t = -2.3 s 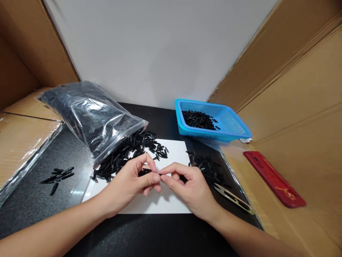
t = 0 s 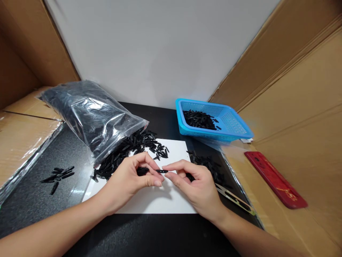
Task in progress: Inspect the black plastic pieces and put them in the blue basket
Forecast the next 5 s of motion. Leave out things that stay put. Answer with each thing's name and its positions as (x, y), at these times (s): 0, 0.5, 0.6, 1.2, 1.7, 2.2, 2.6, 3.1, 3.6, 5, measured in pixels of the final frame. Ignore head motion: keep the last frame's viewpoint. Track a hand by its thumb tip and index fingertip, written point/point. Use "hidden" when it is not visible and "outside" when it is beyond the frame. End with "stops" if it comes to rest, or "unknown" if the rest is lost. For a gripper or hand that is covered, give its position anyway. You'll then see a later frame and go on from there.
black plastic piece: (162, 171) (164, 169) (164, 170) (164, 171) (162, 175) (161, 175) (165, 171) (170, 167) hidden hidden
black plastic piece: hidden hidden hidden hidden hidden hidden (149, 170) (156, 173) (164, 178) (165, 171)
handful of black plastic pieces: (190, 177) (191, 176) (191, 176) (192, 176) (189, 181) (189, 180) (191, 176) (197, 169) (190, 181) (194, 175)
left hand: (168, 178)/(157, 174) (157, 160)/(161, 171) (154, 162)/(160, 167) (161, 172)/(163, 177) (162, 174)/(160, 182) (160, 174)/(162, 181) (152, 175)/(161, 172) (160, 162)/(158, 170) (168, 173)/(162, 187) (157, 168)/(161, 172)
right hand: (166, 172)/(161, 171) (168, 170)/(163, 171) (168, 171)/(163, 171) (168, 171)/(163, 171) (167, 176)/(160, 176) (166, 175)/(161, 176) (169, 170)/(165, 176) (173, 167)/(170, 172) (167, 177)/(162, 177) (169, 171)/(166, 171)

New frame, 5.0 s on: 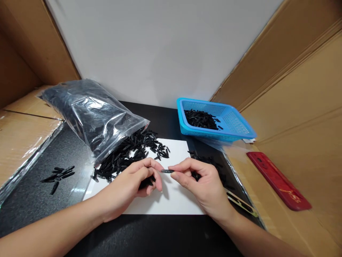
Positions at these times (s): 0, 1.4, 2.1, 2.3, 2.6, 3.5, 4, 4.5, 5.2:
handful of black plastic pieces: (196, 176) (190, 174) (192, 175) (186, 172) (187, 171) (184, 178) (188, 168) (181, 163) (182, 162)
left hand: (158, 168)/(162, 172) (160, 159)/(156, 171) (165, 170)/(162, 170) (165, 169)/(160, 173) (157, 170)/(160, 165) (166, 173)/(158, 167) (161, 163)/(161, 161) (159, 153)/(154, 159) (157, 156)/(154, 160)
right hand: (170, 171)/(167, 171) (169, 167)/(166, 171) (181, 156)/(185, 170) (168, 168)/(165, 167) (168, 166)/(165, 170) (162, 175)/(158, 173) (167, 162)/(164, 163) (162, 160)/(160, 161) (167, 155)/(169, 165)

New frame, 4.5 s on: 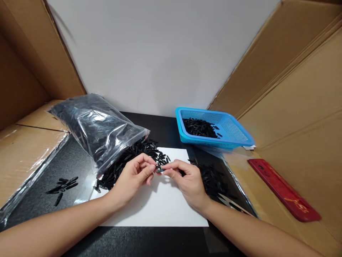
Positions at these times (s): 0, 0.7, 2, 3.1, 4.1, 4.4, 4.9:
left hand: (160, 163)/(156, 168) (158, 165)/(155, 169) (152, 179)/(160, 166) (158, 171)/(153, 175) (153, 174)/(162, 165) (159, 171)/(166, 164) (161, 169)/(155, 172)
right hand: (163, 169)/(161, 170) (168, 165)/(170, 175) (168, 163)/(171, 172) (163, 171)/(159, 167) (168, 163)/(170, 171) (168, 162)/(171, 171) (173, 160)/(177, 171)

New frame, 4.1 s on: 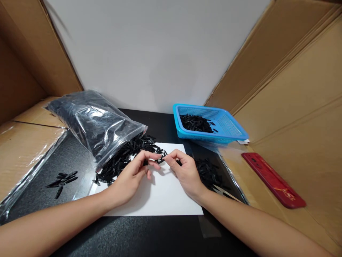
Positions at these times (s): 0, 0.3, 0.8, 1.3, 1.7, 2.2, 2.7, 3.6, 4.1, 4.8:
handful of black plastic pieces: (179, 163) (179, 162) (178, 169) (177, 165) (178, 165) (175, 164) (178, 162) (209, 119) hidden hidden
handful of black plastic pieces: hidden hidden hidden hidden hidden hidden (160, 152) (150, 146) (144, 142) (149, 167)
left hand: (150, 167)/(159, 158) (156, 164)/(163, 158) (157, 162)/(152, 165) (153, 165)/(157, 161) (155, 163)/(154, 160) (156, 161)/(155, 159) (154, 162)/(162, 156) (165, 148)/(161, 153) (153, 126)/(146, 137) (153, 157)/(159, 158)
right hand: (164, 156)/(167, 164) (165, 156)/(168, 164) (169, 153)/(173, 164) (162, 160)/(161, 163) (163, 158)/(168, 166) (161, 160)/(160, 160) (164, 157)/(166, 163) (193, 114)/(194, 121) (182, 120)/(180, 121) (155, 159)/(152, 161)

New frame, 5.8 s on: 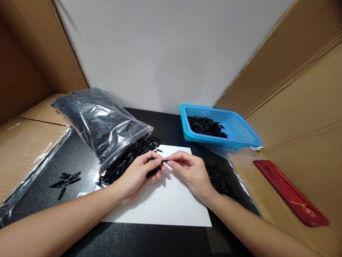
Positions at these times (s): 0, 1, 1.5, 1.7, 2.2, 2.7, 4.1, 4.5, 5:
black plastic piece: (164, 161) (168, 161) (169, 159) (169, 159) (167, 163) (182, 161) hidden hidden hidden
handful of black plastic pieces: (153, 172) (152, 171) (150, 164) stops
left hand: (163, 159)/(164, 161) (163, 161)/(165, 158) (168, 162)/(162, 164) (168, 163)/(164, 163) (168, 162)/(164, 168) (166, 162)/(164, 164) (166, 162)/(163, 160) (168, 162)/(167, 161) (169, 163)/(166, 162)
right hand: (167, 162)/(166, 161) (170, 159)/(172, 161) (172, 157)/(173, 160) (171, 158)/(173, 161) (170, 161)/(170, 162) (186, 159)/(189, 164) (171, 162)/(169, 158) (173, 160)/(172, 159) (174, 159)/(174, 161)

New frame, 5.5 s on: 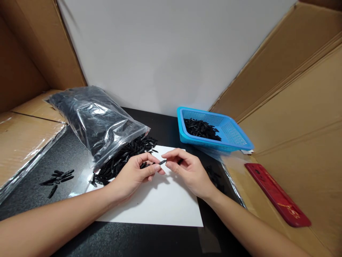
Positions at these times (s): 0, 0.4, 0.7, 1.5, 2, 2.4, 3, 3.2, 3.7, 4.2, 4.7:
handful of black plastic pieces: (146, 165) (145, 165) (150, 166) (148, 168) (147, 166) (145, 166) (145, 166) (144, 166) (148, 177) stops
left hand: (165, 165)/(160, 168) (164, 165)/(160, 167) (161, 171)/(164, 161) (164, 168)/(162, 158) (164, 166)/(164, 160) (164, 162)/(159, 166) (163, 162)/(160, 163) (162, 161)/(160, 162) (162, 160)/(160, 166) (161, 162)/(159, 167) (163, 162)/(160, 162)
right hand: (165, 162)/(163, 158) (165, 162)/(163, 162) (166, 160)/(166, 162) (163, 166)/(158, 166) (167, 161)/(164, 162) (167, 159)/(168, 163) (165, 164)/(164, 163) (164, 165)/(160, 165) (167, 161)/(163, 163) (167, 159)/(167, 165) (167, 157)/(171, 165)

